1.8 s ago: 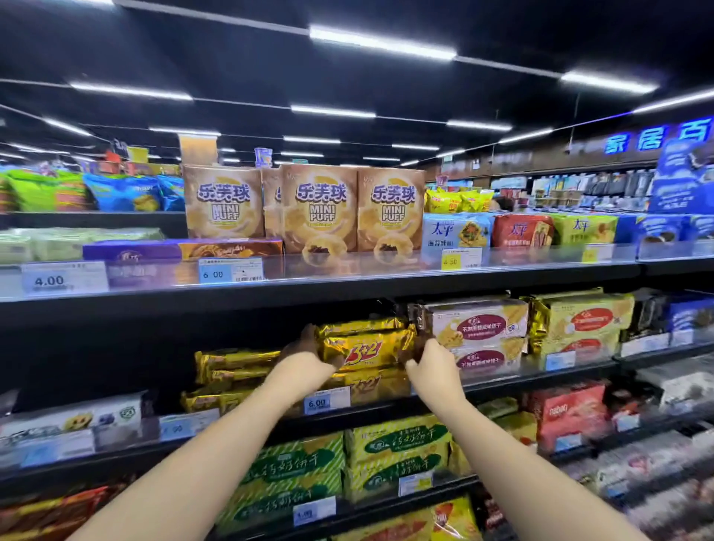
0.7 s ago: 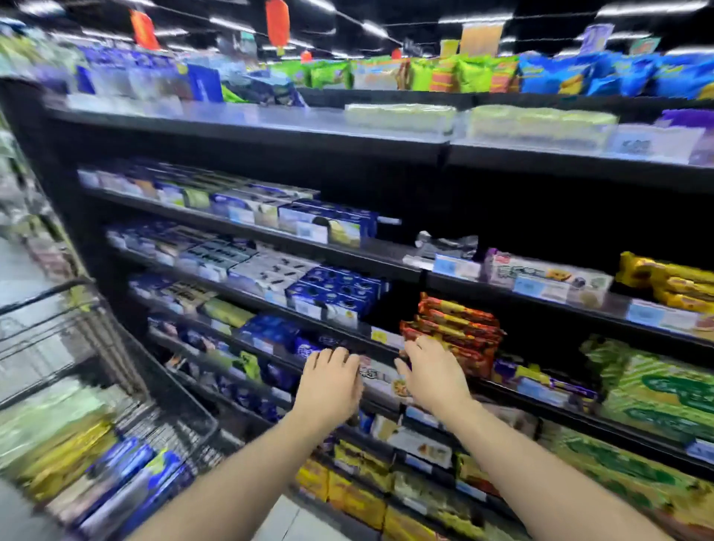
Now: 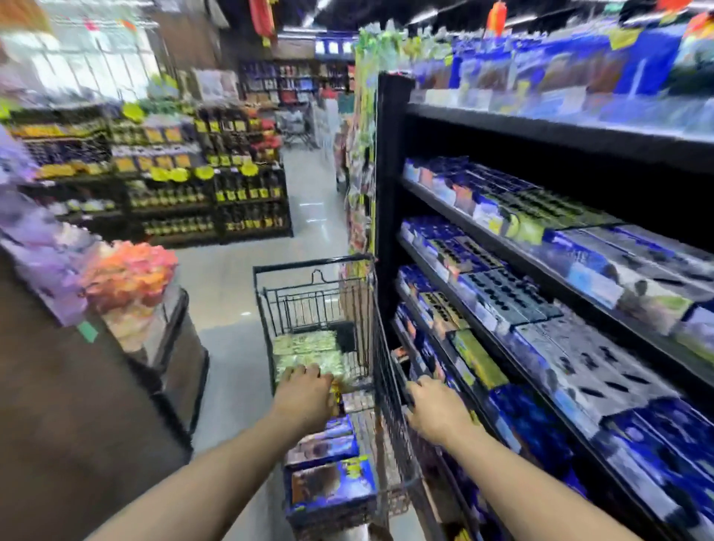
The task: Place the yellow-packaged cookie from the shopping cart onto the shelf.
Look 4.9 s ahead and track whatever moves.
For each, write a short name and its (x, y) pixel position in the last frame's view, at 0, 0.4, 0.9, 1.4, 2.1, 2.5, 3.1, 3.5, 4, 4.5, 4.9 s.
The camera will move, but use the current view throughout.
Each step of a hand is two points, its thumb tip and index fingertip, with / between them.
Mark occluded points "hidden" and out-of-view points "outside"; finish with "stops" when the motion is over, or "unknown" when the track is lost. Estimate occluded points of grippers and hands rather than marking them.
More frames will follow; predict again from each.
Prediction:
yellow 3+2 cookie pack: (318, 400) (318, 400) (318, 400) (324, 402) (344, 388) (394, 426) outside hidden hidden hidden hidden
left hand: (332, 396)/(326, 381) (301, 374)/(301, 361) (306, 382)/(309, 370) (316, 415)/(319, 384) (341, 387)/(345, 377) (392, 431)/(403, 436) outside outside unknown
right hand: (403, 406)/(409, 393) (360, 376)/(360, 366) (346, 388)/(349, 383) (340, 416)/(346, 413) (361, 389)/(372, 396) (433, 413)/(433, 420) outside unknown

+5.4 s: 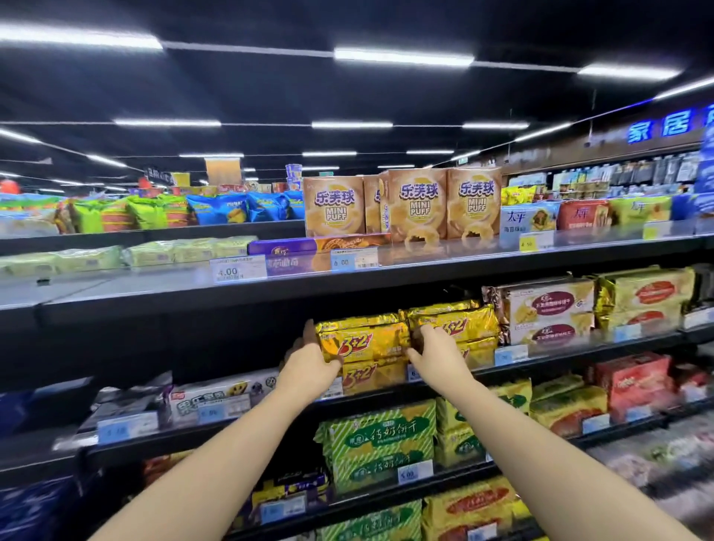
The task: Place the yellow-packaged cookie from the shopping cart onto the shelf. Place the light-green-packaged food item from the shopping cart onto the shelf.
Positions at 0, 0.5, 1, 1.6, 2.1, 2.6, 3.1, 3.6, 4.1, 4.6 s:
left hand: (340, 357)/(312, 335) (338, 409)/(327, 389) outside unknown
right hand: (407, 346)/(417, 335) (382, 392)/(387, 394) (216, 524)/(228, 505) unknown

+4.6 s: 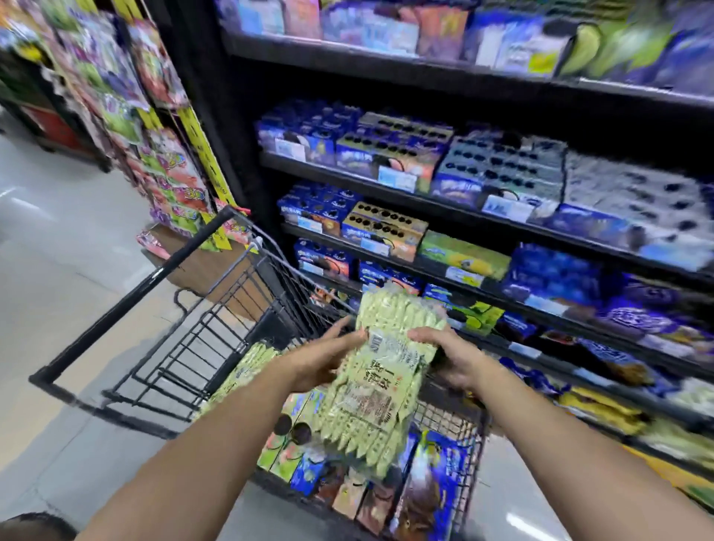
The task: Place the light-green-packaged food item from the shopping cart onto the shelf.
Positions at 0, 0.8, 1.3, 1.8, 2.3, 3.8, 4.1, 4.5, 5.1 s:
light-green dry cake pack: (377, 379) (711, 356) outside hidden hidden hidden hidden hidden hidden
left hand: (368, 333)/(355, 318) outside/(600, 330) outside unknown
right hand: (403, 334)/(420, 305) outside outside unknown

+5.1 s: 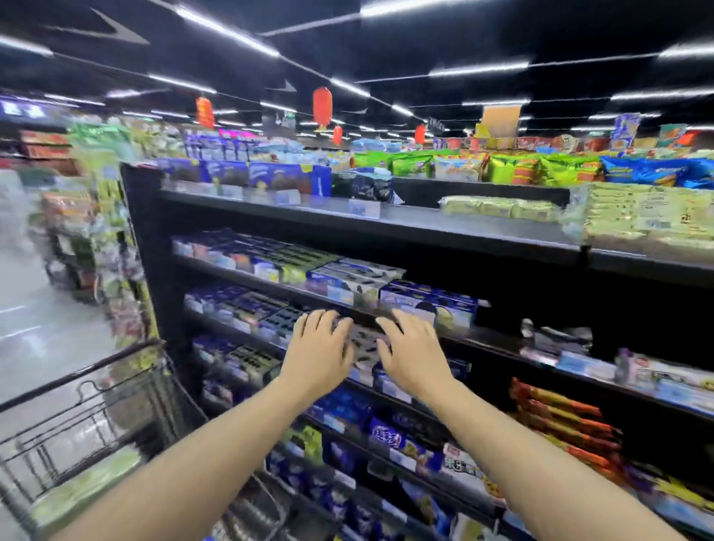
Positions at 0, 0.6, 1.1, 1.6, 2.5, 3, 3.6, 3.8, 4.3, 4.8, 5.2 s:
light-green dry cake pack: (87, 486) (87, 486) (87, 486) (87, 486) (85, 482) (81, 484) (119, 481) (131, 464) (225, 457) (292, 440) (347, 383)
left hand: (349, 346)/(346, 322) (62, 431)/(69, 415) (5, 414)/(13, 399) (64, 427)/(69, 421) (29, 497)/(32, 502) (31, 492)/(31, 501) (85, 470)/(86, 471) (133, 435)/(140, 444) (221, 427)/(219, 434) (282, 396)/(279, 400) (311, 332)/(337, 345)
right hand: (378, 341)/(380, 318) (136, 427)/(144, 403) (91, 400)/(95, 379) (119, 424)/(130, 409) (92, 467)/(100, 498) (86, 472)/(95, 501) (119, 469)/(137, 491) (136, 459)/(139, 466) (252, 461)/(247, 470) (295, 481)/(331, 483) (374, 434)/(403, 430)

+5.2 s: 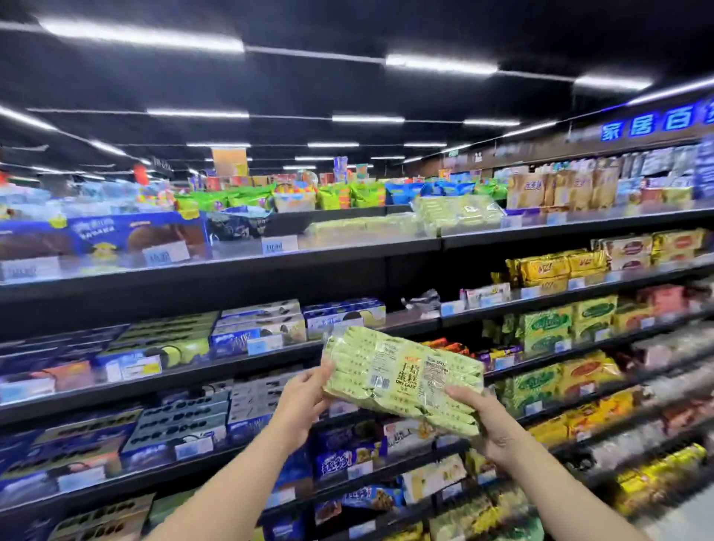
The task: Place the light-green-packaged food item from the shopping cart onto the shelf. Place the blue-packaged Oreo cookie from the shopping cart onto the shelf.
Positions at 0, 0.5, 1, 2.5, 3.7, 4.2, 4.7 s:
light-green dry cake pack: (404, 378) (429, 232) (390, 174) (368, 218) (380, 219) stops
left hand: (337, 363)/(337, 372) (399, 227)/(366, 211) (372, 163)/(340, 168) (344, 222)/(338, 224) (332, 352)/(325, 340) outside outside
right hand: (443, 398)/(440, 390) (476, 227)/(474, 220) (423, 160)/(426, 162) (397, 220)/(400, 202) (365, 338)/(357, 326) outside/(219, 537) outside

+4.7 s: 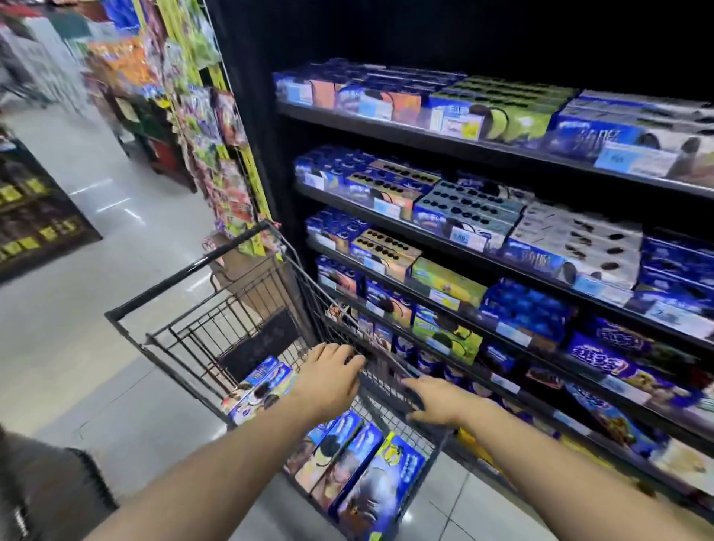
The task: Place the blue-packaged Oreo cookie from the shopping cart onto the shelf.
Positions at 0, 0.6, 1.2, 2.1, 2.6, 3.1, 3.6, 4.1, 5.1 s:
blue Oreo box with Minion picture: (382, 486) (379, 479) (377, 488) (408, 345) (491, 182) outside outside outside outside
left hand: (358, 378)/(361, 357) (349, 457)/(357, 425) (329, 475)/(352, 443) (411, 327)/(420, 293) (452, 153)/(444, 145) outside outside outside outside
right hand: (404, 415)/(403, 376) (390, 460)/(395, 426) (379, 461)/(396, 434) (409, 334)/(422, 288) (523, 237)/(564, 198) outside unknown

